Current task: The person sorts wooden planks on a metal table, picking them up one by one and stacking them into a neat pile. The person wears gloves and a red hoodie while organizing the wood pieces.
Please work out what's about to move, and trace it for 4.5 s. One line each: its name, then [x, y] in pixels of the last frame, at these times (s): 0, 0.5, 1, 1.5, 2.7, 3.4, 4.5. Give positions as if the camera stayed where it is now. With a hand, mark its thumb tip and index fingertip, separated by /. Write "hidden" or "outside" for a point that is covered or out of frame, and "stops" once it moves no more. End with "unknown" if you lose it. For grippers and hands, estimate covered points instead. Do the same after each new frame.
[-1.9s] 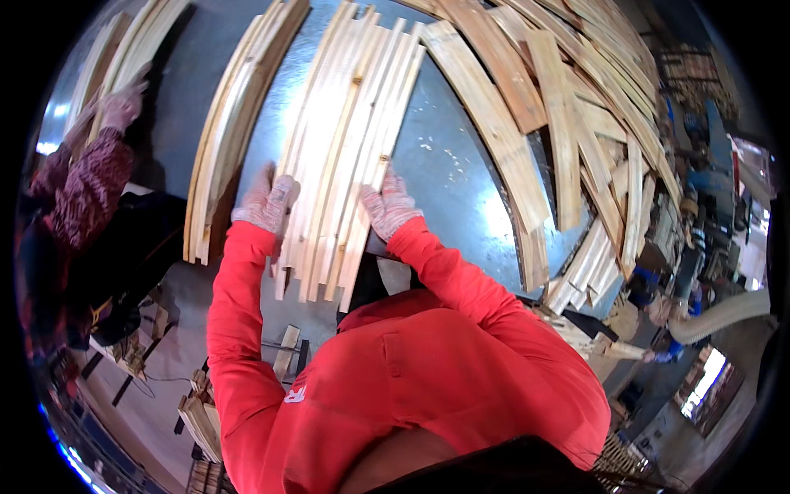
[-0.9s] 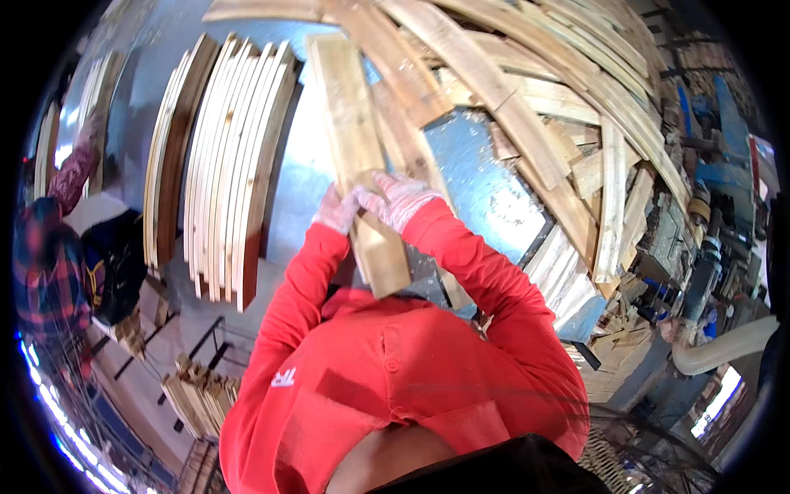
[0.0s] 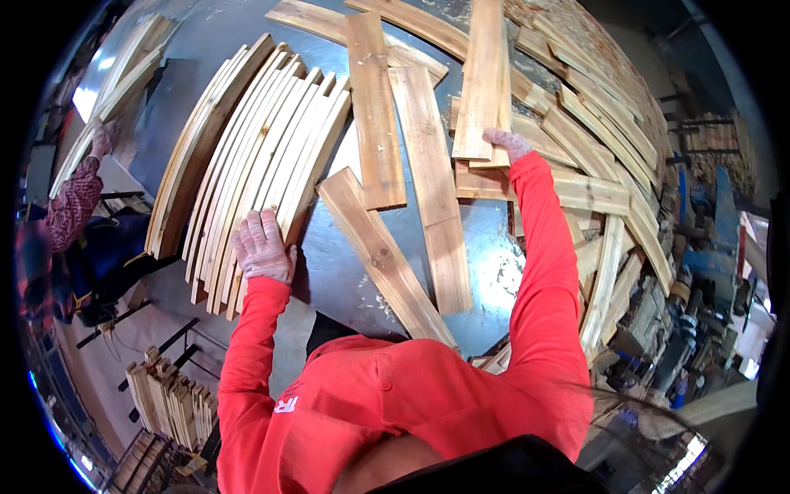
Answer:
large stack of pale planks: [262, 179] [262, 179] [262, 179] [262, 179] [262, 179] [262, 179] [252, 205]
small stack of planks: [201, 142] [201, 142] [179, 148] [169, 140] [109, 124] hidden hidden
knotted tan plank: [383, 259] [383, 259] [383, 259] [383, 259] [383, 259] [383, 259] [328, 183]
reddish plank: [374, 111] [374, 111] [374, 111] [374, 111] [364, 159] [320, 171] hidden
light wooden plank: [481, 74] [546, 91] [252, 20] [195, 109] hidden hidden hidden
narrow tan plank: [501, 105] [496, 96] [496, 96] hidden [462, 183] [470, 161] hidden
left hand: [290, 247]/[264, 210] [182, 200]/[145, 184] [186, 194]/[167, 174] [188, 189]/[166, 156] [367, 180]/[359, 160] [315, 257]/[293, 235] [183, 184]/[159, 176]
right hand: [488, 134]/[481, 133] [529, 192]/[549, 180] outside [234, 49]/[224, 37] [435, 277]/[463, 242] [424, 217]/[472, 193] [301, 215]/[348, 186]

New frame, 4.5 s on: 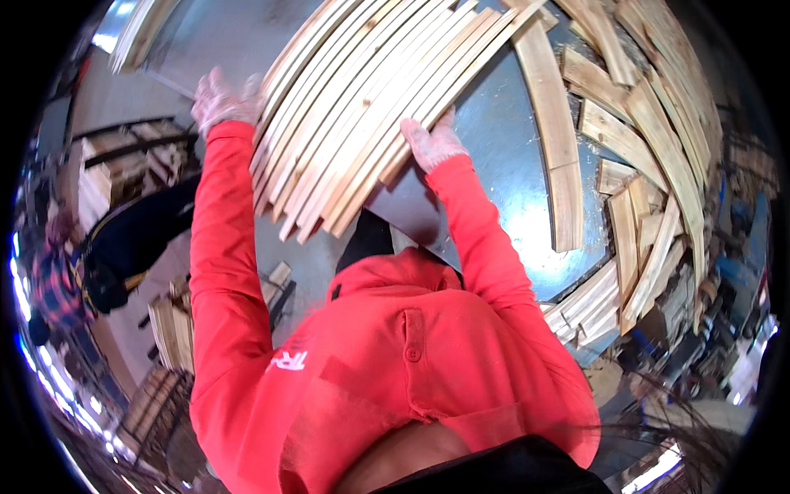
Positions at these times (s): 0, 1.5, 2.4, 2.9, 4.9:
large stack of pale planks: [352, 105] [312, 60] stops
long tan plank: [552, 123] [552, 123] [527, 78] [519, 83] hidden
brown-streaked plank: hidden [469, 12] outside [222, 11] hidden
pale yellow plank: hidden [558, 45] [548, 49] [541, 76] [482, 119]
left hand: [259, 76]/[227, 68] [470, 60]/[466, 56] [230, 7]/outside [347, 167]/[357, 128] [463, 150]/[456, 127]
right hand: [407, 125]/[457, 106] [467, 98]/[506, 68] [533, 157]/[578, 134] [401, 197]/[394, 184] [468, 141]/[470, 118]

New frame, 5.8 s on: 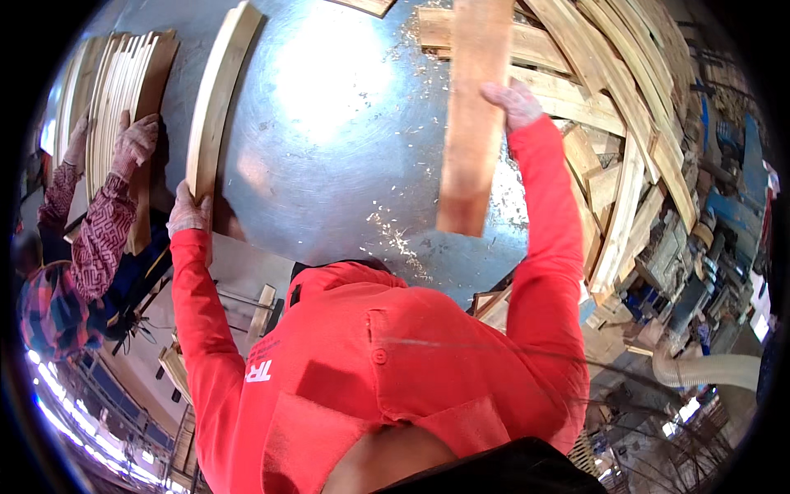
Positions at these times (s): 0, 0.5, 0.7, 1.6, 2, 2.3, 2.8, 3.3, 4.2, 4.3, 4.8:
pale yellow plank: [220, 105] [211, 122] [211, 122] hidden hidden hidden hidden hidden hidden hidden hidden
orange-tinted plank: [475, 111] [343, 85] [320, 64] hidden hidden hidden hidden hidden hidden hidden hidden
long pale plank: [574, 43] [574, 43] outside [218, 72] hidden hidden hidden hidden hidden hidden hidden
bundle of planks: hidden hidden hidden [229, 105] [218, 142] [230, 107] [216, 92] [218, 96] [244, 124] [235, 125] [159, 110]
tan wooden plank: [364, 6] [364, 6] [364, 6] outside [330, 29] [253, 87] hidden hidden hidden hidden hidden
golden plank: hidden hidden outside outside outside outside outside [308, 74] [275, 117] [260, 121] hidden
left hand: [207, 195]/[189, 181] [331, 159]/[321, 129] [279, 175]/[270, 139] [231, 183]/[199, 157] [204, 174]/[207, 144] [246, 148]/[203, 123] [216, 173]/[173, 147] [225, 133]/[179, 112] [224, 133]/[228, 142] [209, 121]/[215, 134] [161, 161]/[131, 147]
right hand: [493, 99]/[478, 86] [418, 58]/[447, 39] [550, 39]/[584, 25] [312, 35]/outside [317, 49]/[332, 37] [258, 213]/[272, 163] [470, 4]/outside [303, 129]/[316, 107] [225, 169]/[249, 117] [237, 168]/[260, 117] [296, 180]/[290, 159]

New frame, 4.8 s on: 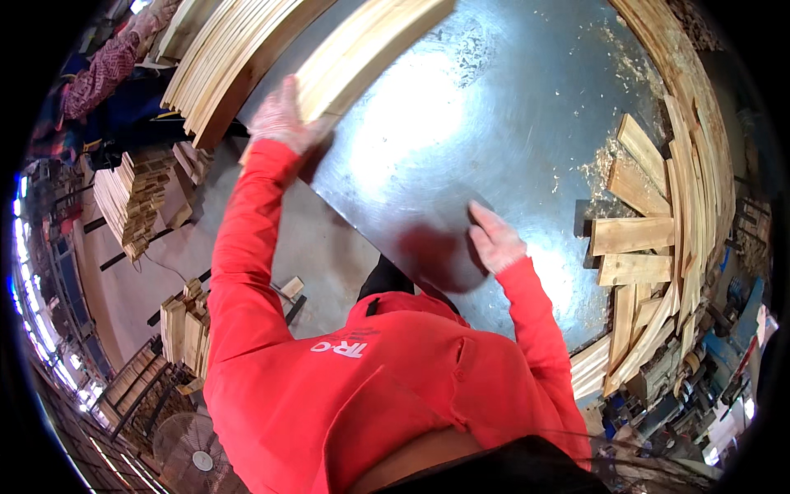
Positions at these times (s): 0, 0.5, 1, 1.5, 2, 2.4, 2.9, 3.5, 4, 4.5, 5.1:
bundle of planks: [352, 62] [317, 52] [342, 77] stops
bunch of wide planks: hidden hidden [671, 292] [632, 299] [605, 252] [595, 266] [551, 219] [527, 213] [534, 194] [530, 197] [521, 202]
pale pinkish plank: hidden hidden hidden hidden [615, 309] [640, 287] stops
yellow grained plank: hidden hidden hidden hidden hidden [655, 319] [669, 261] [648, 302] [546, 203] [541, 203] hidden
wide peach plank: hidden hidden hidden hidden hidden [589, 100] [589, 100] [589, 100] [609, 122] [567, 176] [515, 164]
left hand: [320, 117]/[289, 75] [366, 109]/[349, 76] [646, 286]/[662, 252] [598, 310]/[586, 299] [592, 278]/[585, 262] [585, 297]/[579, 282] [543, 244]/[534, 224] [517, 240]/[518, 229] [530, 233]/[525, 223] [522, 220]/[519, 210] [522, 238]/[505, 225]
right hand: [478, 230]/[474, 206] [642, 283]/[658, 270] [647, 267]/[653, 259] [582, 351]/[586, 342] [602, 314]/[603, 312] [683, 272]/[705, 267] [658, 277]/[662, 273] [656, 295]/[666, 277] [615, 175]/[652, 160] [616, 271]/[578, 238] [510, 273]/[538, 246]

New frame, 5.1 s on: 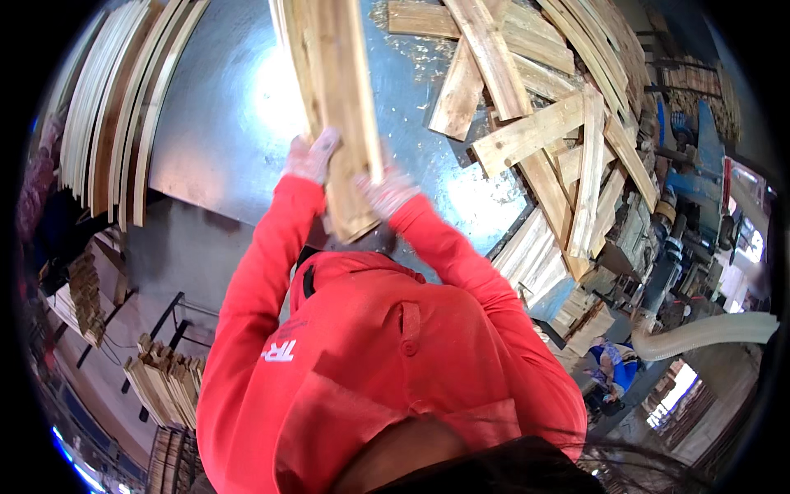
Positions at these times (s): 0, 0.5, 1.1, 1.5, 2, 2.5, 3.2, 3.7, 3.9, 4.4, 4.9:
bunch of wide planks: [327, 105] [310, 97] [298, 101] [288, 123] [274, 124] [304, 103] [282, 95] [246, 112] [243, 99] [189, 81] [181, 82]
wide peach plank: [364, 93] [321, 95] hidden hidden hidden hidden hidden hidden hidden hidden hidden
smooth tan plank: [490, 56] [478, 22] [415, 90] [380, 99] [399, 97] [326, 101] hidden hidden hidden hidden hidden
knotty golden plank: [462, 84] [462, 84] [476, 57] [342, 118] [347, 79] [347, 79] [347, 79] [347, 79] [347, 79] [364, 76] [319, 110]
left hand: [337, 135]/[326, 136] [328, 170]/[269, 133] [305, 156]/[255, 121] [301, 155]/[255, 123] [269, 152]/[231, 120] [315, 168]/[256, 128] [274, 170]/[225, 122] [202, 151]/[232, 133] [215, 144]/[204, 140] [177, 150]/[145, 131] [261, 132]/[231, 65]
right hand: [353, 179]/[382, 142] [469, 71]/[512, 56] [455, 133]/[403, 103] [364, 166]/[350, 162] [357, 159]/[388, 126] [329, 154]/[339, 136] [282, 132]/[303, 120] [274, 138]/[293, 115] [232, 158]/[256, 118] [332, 143]/[381, 100] [408, 106]/[384, 86]

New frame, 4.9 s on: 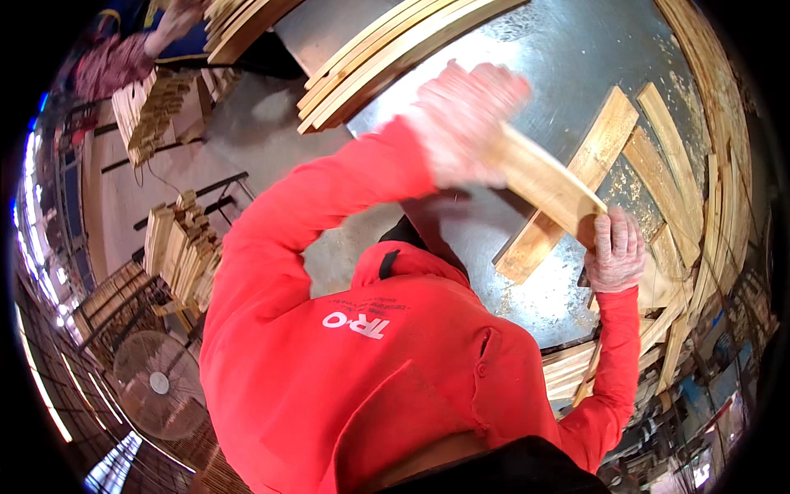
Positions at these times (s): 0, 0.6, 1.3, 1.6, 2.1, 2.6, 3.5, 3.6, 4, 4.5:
pale pinkish plank: [636, 291] [636, 291] [636, 291] [636, 291] [636, 291] [636, 291] [608, 306] [624, 294] stops
knotty golden plank: [549, 185] [459, 90] [440, 83] stops
streaked yellow plank: [580, 167] [560, 202] [585, 170] [610, 41] hidden hidden hidden hidden hidden hidden
cream plank: [670, 148] [670, 148] [670, 148] [670, 148] [670, 148] [670, 148] [596, 194] [581, 196] [546, 154] [533, 152]
sawdust-covered brown plank: [660, 191] [660, 191] [660, 191] [660, 191] [660, 191] [660, 191] [660, 191] [660, 191] [634, 224] [589, 224]
left hand: [498, 163]/[520, 78] [405, 136]/[392, 116] [530, 236]/[525, 232] [542, 112]/[534, 114] unknown
right hand: [597, 232]/[602, 213] [546, 215]/[560, 195] [589, 192]/[589, 167] [562, 209]/[560, 196] [557, 201]/[555, 206] [597, 233]/[610, 223] [590, 298]/[619, 302] [591, 284]/[625, 289] [602, 248]/[611, 240] [575, 295]/[608, 310]

